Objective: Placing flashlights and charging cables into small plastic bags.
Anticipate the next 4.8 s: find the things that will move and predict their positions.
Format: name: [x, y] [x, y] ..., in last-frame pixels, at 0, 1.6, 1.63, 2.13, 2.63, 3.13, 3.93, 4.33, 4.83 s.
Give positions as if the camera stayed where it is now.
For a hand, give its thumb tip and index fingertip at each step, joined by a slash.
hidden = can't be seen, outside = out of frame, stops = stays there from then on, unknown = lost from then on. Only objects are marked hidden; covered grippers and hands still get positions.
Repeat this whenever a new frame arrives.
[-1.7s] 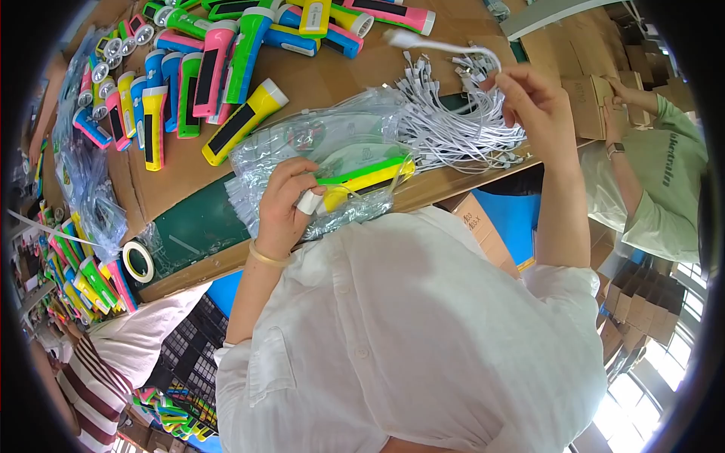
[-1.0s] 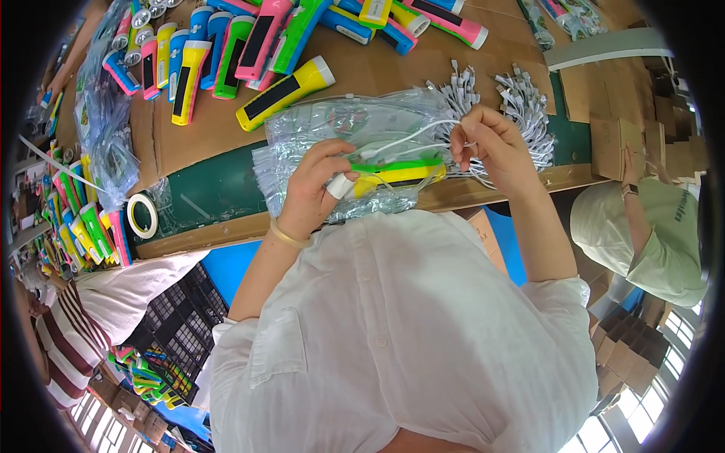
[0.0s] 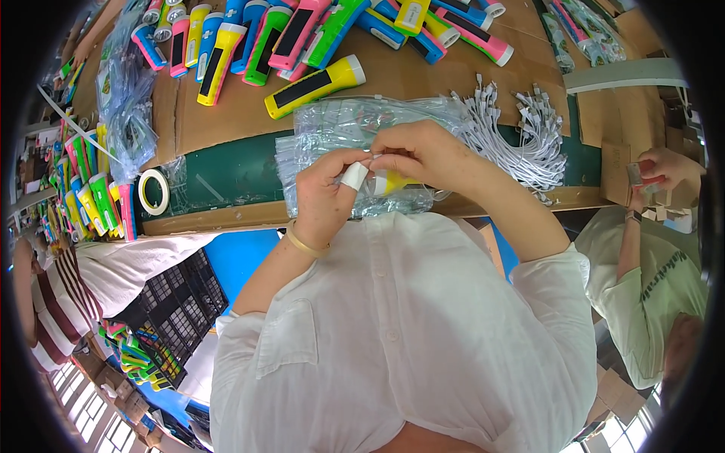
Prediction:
stack of clear plastic bags: [368, 147] [372, 163] [372, 163] [372, 164] [374, 162] [372, 154] stops
left hand: [362, 167]/[363, 157] [358, 118]/[364, 99] [359, 119]/[365, 99] [358, 131]/[363, 109] [346, 127]/[353, 109] [346, 107]/[342, 87] [349, 107]/[359, 92] [357, 109]/[366, 96] [329, 132]/[332, 120]
right hand: [379, 174]/[385, 160] [395, 128]/[400, 109] [395, 127]/[400, 107] [393, 142]/[387, 114] [390, 127]/[387, 101] [381, 109]/[383, 81] [380, 104]/[378, 92] [381, 104]/[383, 97] [365, 119]/[357, 109]

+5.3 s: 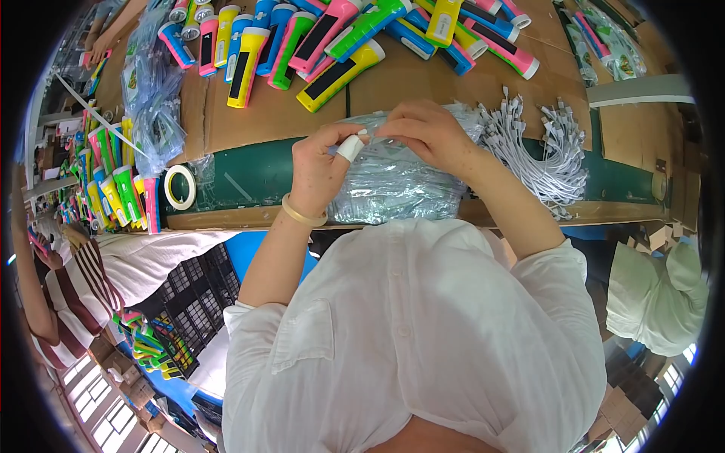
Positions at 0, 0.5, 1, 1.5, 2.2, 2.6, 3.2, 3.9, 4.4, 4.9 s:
yellow and green flashlight: [444, 20] [444, 20] [444, 20] [446, 14] [433, 159] [428, 170] [429, 168] [416, 169] [421, 174] [406, 171]
white charging cable: hidden hidden hidden hidden hidden hidden [579, 92] [418, 152] [387, 151] [419, 167]
clear plastic bag: [391, 142] [394, 139] [413, 136] [432, 146] [417, 169] [417, 171] [420, 171] [410, 166] [414, 172] [399, 170]
left hand: [358, 141]/[360, 130] [362, 143]/[365, 129] [357, 156]/[369, 146] [397, 179]/[414, 174] [379, 167]/[382, 160] [362, 152]/[362, 147] [373, 168]/[372, 158] [360, 158]/[356, 147] [358, 169]/[365, 154] [350, 171]/[353, 162]
right hand: [394, 138]/[380, 132] [395, 141]/[385, 132] [470, 115]/[468, 96] [432, 32]/[461, 5] [455, 172]/[439, 146] [506, 158]/[507, 152] [603, 143]/[593, 147] [461, 168]/[467, 164] [401, 161]/[396, 148] [419, 161]/[422, 151]

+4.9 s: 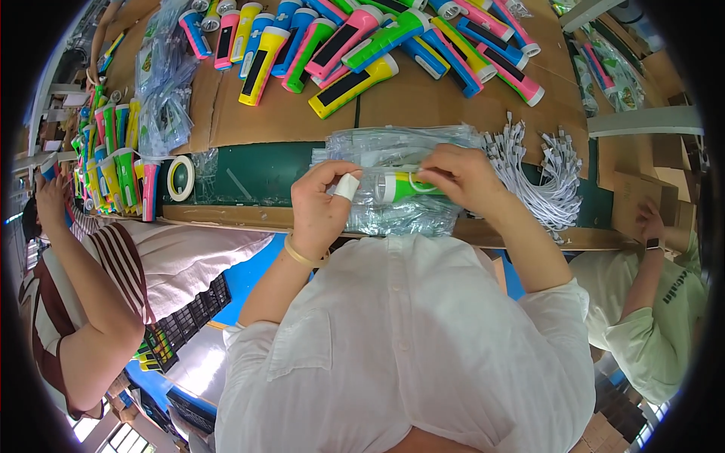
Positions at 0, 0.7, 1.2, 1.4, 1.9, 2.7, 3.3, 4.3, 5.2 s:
yellow and green flashlight: [410, 186] [448, 202] hidden hidden hidden hidden hidden hidden hidden
green and blue flashlight: [386, 41] [386, 41] [386, 41] [386, 41] [386, 41] [386, 41] [386, 41] [400, 172] [428, 198]
white charging cable: [421, 183] [445, 204] hidden hidden hidden hidden hidden hidden hidden
clear plastic bag: [402, 185] [439, 198] hidden hidden hidden hidden hidden hidden hidden
clear plastic bag: hidden hidden hidden [433, 156] [409, 175] [404, 182] [415, 195] [412, 204] [424, 199]
left hand: [355, 181]/[358, 173] [389, 148]/[387, 141] [384, 152]/[378, 142] [394, 156]/[387, 147] [373, 170]/[371, 156] [379, 181]/[379, 168] [389, 233]/[386, 226] [385, 203]/[383, 196] [381, 189]/[378, 183]
right hand: [422, 178]/[426, 169] [486, 195]/[489, 185] [611, 61]/[614, 61] [505, 77]/[502, 57] [424, 160]/[428, 154] [406, 177]/[399, 171] [433, 47]/[425, 17] [415, 193]/[408, 164] [515, 215]/[522, 216]

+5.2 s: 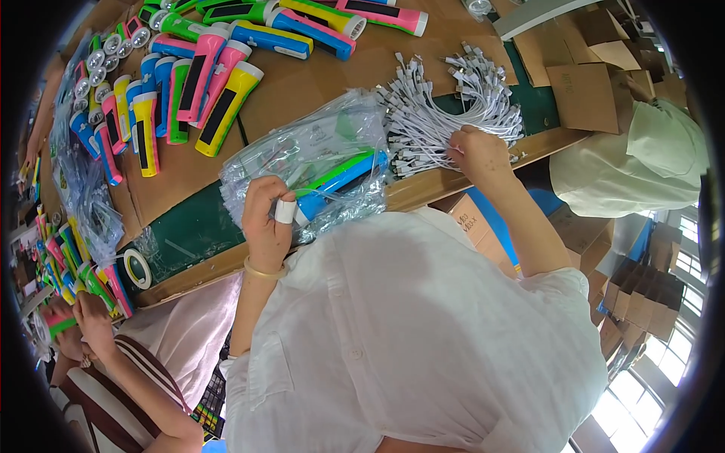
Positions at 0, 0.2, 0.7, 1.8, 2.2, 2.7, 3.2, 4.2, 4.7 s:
green and blue flashlight: [340, 182] [337, 183] [337, 185] [329, 188] [322, 196] [312, 211] [377, 41] hidden hidden
white charging cable: hidden [470, 141] [436, 69] [362, 164] [328, 170] hidden hidden hidden hidden
clear plastic bag: [338, 185] [335, 187] [335, 189] [329, 189] [320, 192] [318, 207] [373, 35] hidden hidden
clear plastic bag: hidden hidden hidden hidden hidden hidden [310, 145] [280, 155] [293, 157]
left hand: [292, 196]/[284, 192] [291, 200]/[284, 196] [297, 198]/[288, 194] [301, 199]/[290, 195] [284, 208]/[271, 204] [284, 210]/[282, 204] [259, 143]/[252, 134] [258, 169]/[250, 162] [255, 190]/[262, 165]
right hand: [451, 152]/[459, 150] [465, 140]/[465, 139] [486, 82]/[482, 96] [406, 147]/[422, 135] [367, 169]/[374, 158] [300, 211]/[292, 193] [430, 8]/[431, 11] [297, 141]/[282, 137] [304, 152]/[291, 147]

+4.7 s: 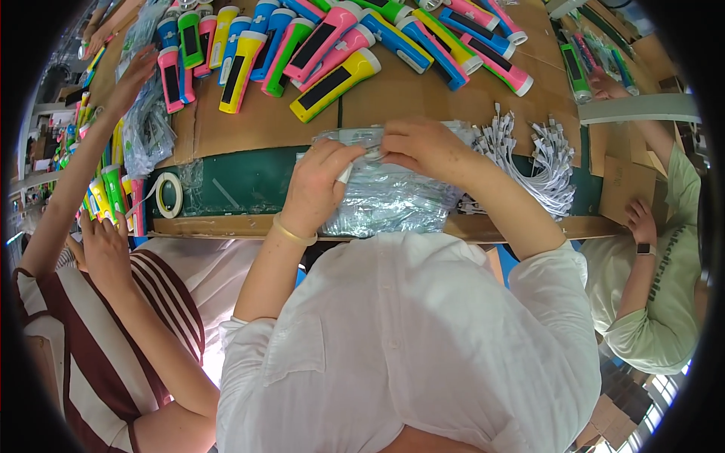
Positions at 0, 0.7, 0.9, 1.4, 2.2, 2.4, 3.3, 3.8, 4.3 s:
blue and pink flashlight: [436, 53] [448, 66] [399, 158] [411, 201] [419, 202] [417, 202] [386, 207] [409, 189] [609, 45]
white charging cable: hidden hidden hidden hidden [577, 146] [540, 155] hidden hidden hidden
clear plastic bag: [385, 156] [411, 167] [409, 193] [405, 198] [414, 203] [412, 204] [389, 202] [399, 188] [606, 46]
left hand: [338, 170]/[358, 151] [380, 196]/[386, 191] [382, 195]/[386, 188] [378, 193]/[377, 185] [380, 200]/[374, 190] [378, 200]/[372, 191] [365, 195]/[365, 186] [337, 180]/[335, 175] [377, 128]/[371, 127]
right hand: [393, 156]/[384, 146] [434, 95]/[444, 57] [420, 184]/[416, 144] [447, 194]/[440, 174] [600, 180]/[590, 192] [589, 167]/[580, 185] [392, 202]/[383, 176] [451, 172]/[454, 163] [611, 43]/[613, 46]

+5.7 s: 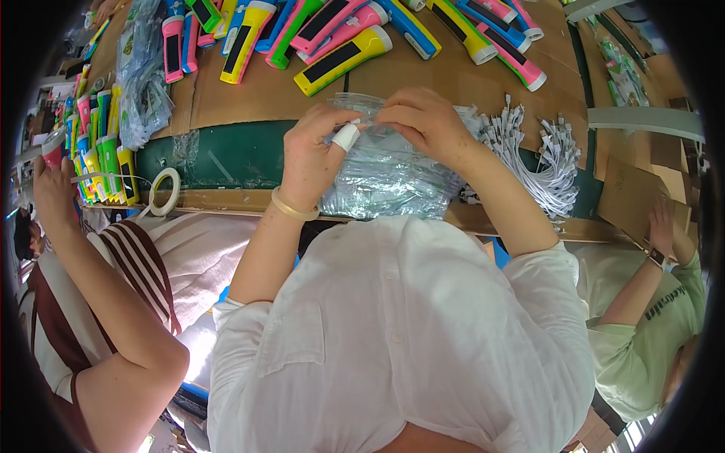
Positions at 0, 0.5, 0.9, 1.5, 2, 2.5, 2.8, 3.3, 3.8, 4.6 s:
yellow and blue flashlight: [411, 29] [411, 29] [428, 45] [459, 58] [431, 164] [422, 170] [436, 146] [419, 199] [437, 188] [434, 187]
white charging cable: hidden hidden hidden hidden hidden hidden hidden hidden [524, 189] [474, 176]
clear plastic bag: [374, 125] [415, 131] [419, 151] [414, 156] [411, 190] [402, 191] [401, 195] [411, 199] [422, 188] [423, 189]
left hand: [356, 135]/[360, 117] [371, 151]/[379, 143] [387, 186]/[398, 182] [384, 190]/[393, 184] [383, 186]/[388, 179] [379, 192]/[374, 183] [385, 198]/[382, 186] [410, 205]/[409, 191] [389, 176]/[380, 167] [386, 175]/[382, 168]
right hand: [391, 127]/[379, 120] [431, 61]/[437, 44] [436, 51]/[443, 37] [447, 83]/[454, 54] [460, 184]/[443, 149] [452, 191]/[444, 162] [429, 184]/[428, 147] [443, 206]/[434, 183] [521, 193]/[526, 193] [514, 179]/[522, 190]

